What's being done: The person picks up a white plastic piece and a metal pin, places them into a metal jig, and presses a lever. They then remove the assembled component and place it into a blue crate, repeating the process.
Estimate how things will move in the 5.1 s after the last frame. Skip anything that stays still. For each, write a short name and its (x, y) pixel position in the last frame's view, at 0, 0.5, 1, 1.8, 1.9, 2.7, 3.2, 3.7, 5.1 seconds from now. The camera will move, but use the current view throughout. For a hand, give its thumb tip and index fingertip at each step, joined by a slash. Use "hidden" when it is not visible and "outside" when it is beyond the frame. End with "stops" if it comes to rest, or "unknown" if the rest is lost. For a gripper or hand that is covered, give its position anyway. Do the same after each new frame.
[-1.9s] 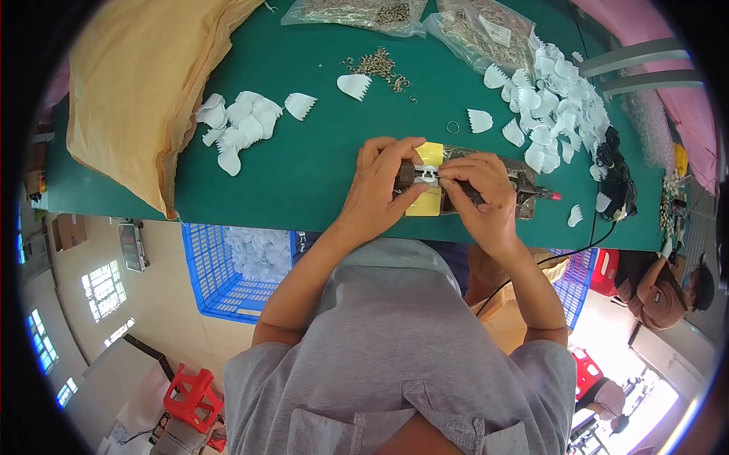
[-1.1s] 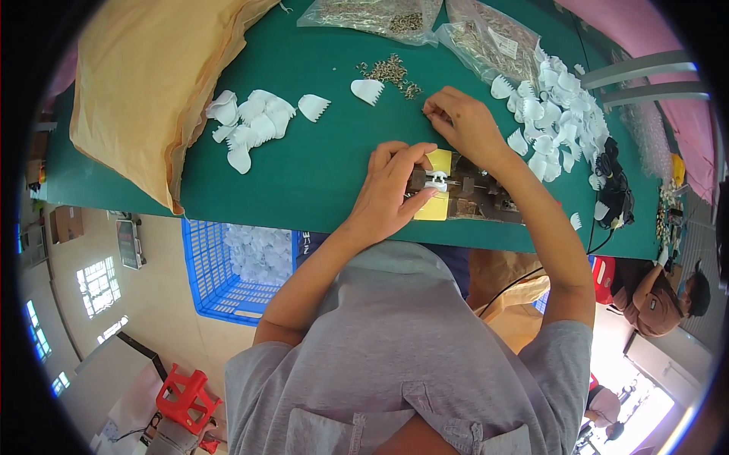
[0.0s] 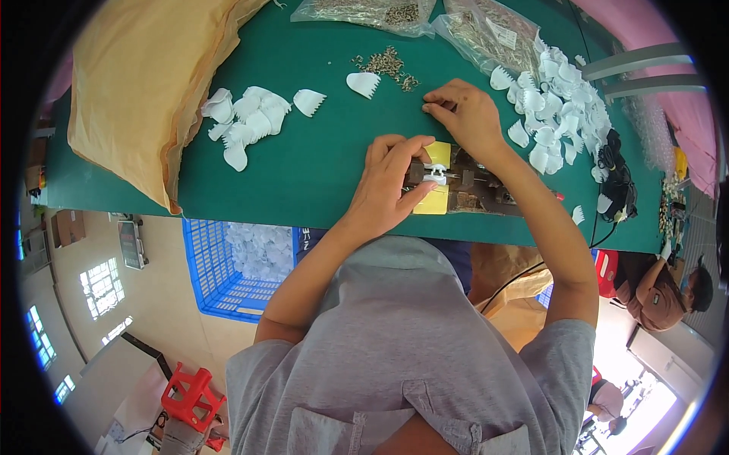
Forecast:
white toothed plastic clip half: (488, 119) (488, 119) (488, 119) (488, 119) (488, 119) (474, 114) (472, 109) (470, 103) (479, 114)
left hand: (428, 184)/(429, 141) (431, 186)/(430, 139) (430, 185)/(430, 137) (434, 184)/(432, 151) (437, 185)/(434, 163) (434, 185)/(430, 166) (434, 186)/(431, 168) (435, 185)/(430, 168) (433, 182)/(423, 169)
right hand: (432, 106)/(430, 97) (450, 161)/(449, 156) (449, 173)/(448, 167) (442, 166)/(445, 156) (453, 150)/(452, 143) (481, 116)/(489, 104) (439, 87)/(434, 78) (475, 122)/(472, 113) (615, 166)/(597, 175)

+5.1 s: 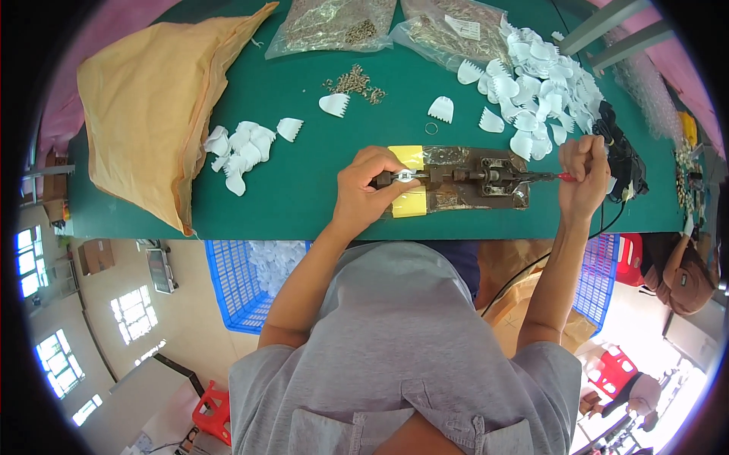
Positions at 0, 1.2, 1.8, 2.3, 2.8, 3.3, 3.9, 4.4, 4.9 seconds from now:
white toothed plastic clip half: (334, 105) (334, 105) (334, 105) (330, 96) (365, 134) (405, 181) stops
white toothed plastic clip half: (441, 109) (441, 109) (441, 109) (442, 104) (428, 133) (408, 174) (405, 170) stops
left hand: (415, 185)/(402, 174) (401, 181)/(385, 166) (280, 193)/(277, 182) (332, 109)/(333, 96) (400, 187)/(412, 184) (398, 183)/(393, 140) (406, 188)/(397, 146) (410, 193)/(405, 169) (411, 192)/(409, 169)
right hand: (604, 138)/(586, 151) (605, 139)/(593, 156) (565, 139)/(563, 135) (449, 103)/(443, 89) (409, 147)/(401, 136) (418, 178)/(413, 158) (419, 178)/(420, 164) (397, 101)/(393, 94) (406, 116)/(408, 110)

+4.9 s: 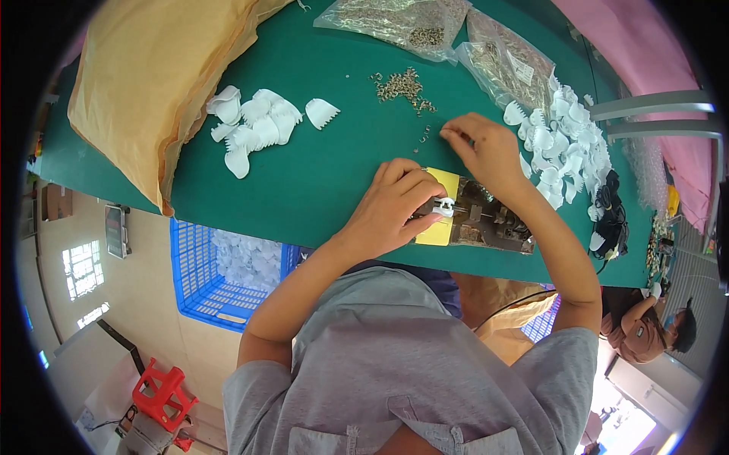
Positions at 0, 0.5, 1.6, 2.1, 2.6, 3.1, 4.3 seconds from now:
right hand: (444, 139)/(447, 134) (412, 148)/(412, 143) (447, 162)/(445, 157) (452, 207)/(453, 204) (453, 208)/(454, 206) (443, 203)/(452, 196) (442, 123)/(438, 116)

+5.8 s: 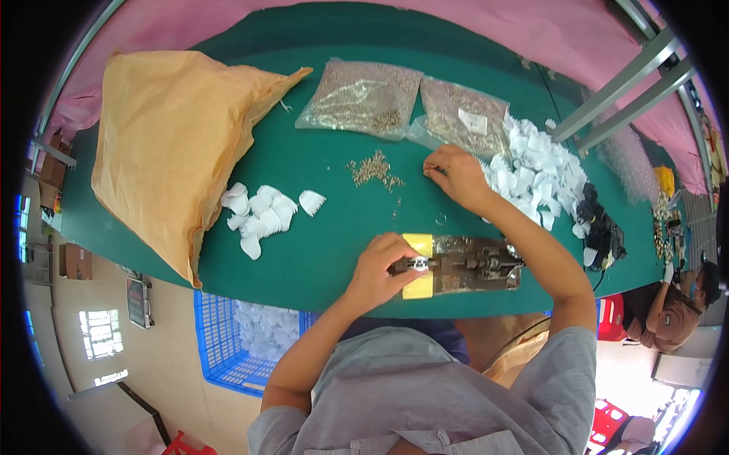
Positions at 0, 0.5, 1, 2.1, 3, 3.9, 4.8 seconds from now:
white toothed plastic clip half: (311, 202) (311, 202) (311, 202) (311, 202) (311, 202) (306, 207) (291, 221)
white toothed plastic clip half: (490, 214) (490, 214) (490, 214) (490, 214) (490, 214) (490, 214) (433, 238)
left hand: (421, 274)/(412, 260) (420, 274)/(412, 260) (419, 271)/(412, 257) (417, 271)/(415, 258) (414, 268)/(410, 258) (301, 210)/(303, 200) (416, 294)/(426, 280)
right hand: (430, 172)/(431, 166) (445, 209)/(441, 198) (452, 245)/(450, 240) (436, 266)/(436, 264) (577, 214)/(561, 237) (497, 226)/(499, 210) (445, 244)/(435, 231)

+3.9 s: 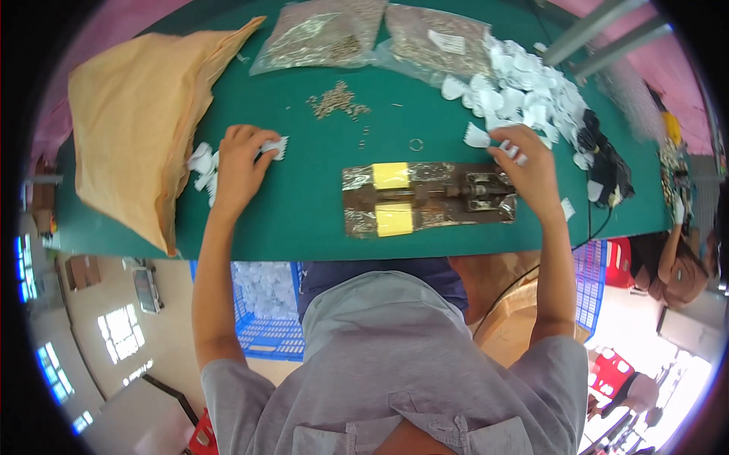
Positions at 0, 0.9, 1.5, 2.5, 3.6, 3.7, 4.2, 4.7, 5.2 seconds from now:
white toothed plastic clip half: (276, 147) (259, 163) stops
white toothed plastic clip half: (476, 136) (416, 165) (386, 186) stops
left hand: (272, 151)/(273, 139) (400, 230)/(411, 213) (391, 205)/(376, 165) (395, 205)/(387, 172) (398, 209)/(393, 187) unknown
right hand: (494, 152)/(495, 134) (432, 172)/(419, 158) (403, 189)/(401, 186) (379, 145)/(386, 142) (415, 178)/(415, 173) (413, 181)/(414, 176) (411, 189)/(409, 183) (413, 197)/(411, 191) (413, 189)/(408, 183)

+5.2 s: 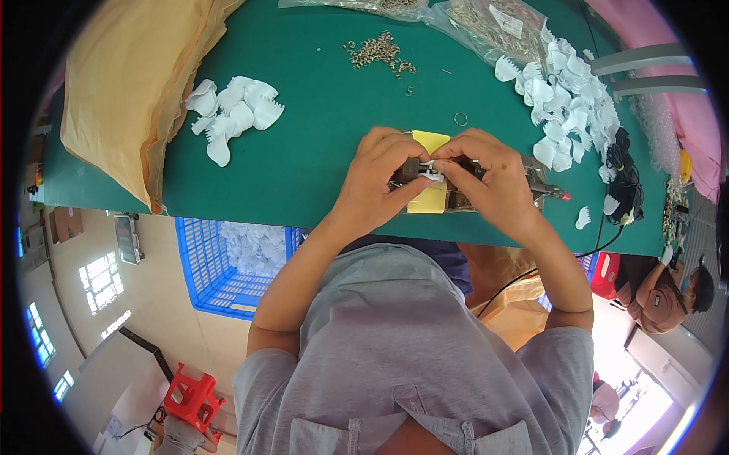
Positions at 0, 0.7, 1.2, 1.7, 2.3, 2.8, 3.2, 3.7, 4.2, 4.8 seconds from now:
left hand: (426, 185)/(423, 161) (428, 182)/(422, 161) (430, 179)/(417, 111) (429, 180)/(417, 110) (429, 182)/(418, 109) (431, 185)/(421, 112) (430, 183)/(421, 117) stops
right hand: (445, 166)/(441, 159) (448, 168)/(440, 160) (454, 153)/(454, 146) (441, 166)/(446, 163) (451, 154)/(453, 147) (444, 163)/(445, 157) (448, 140)/(445, 133) (441, 143)/(433, 135) (458, 123)/(449, 111) (450, 110)/(448, 103)

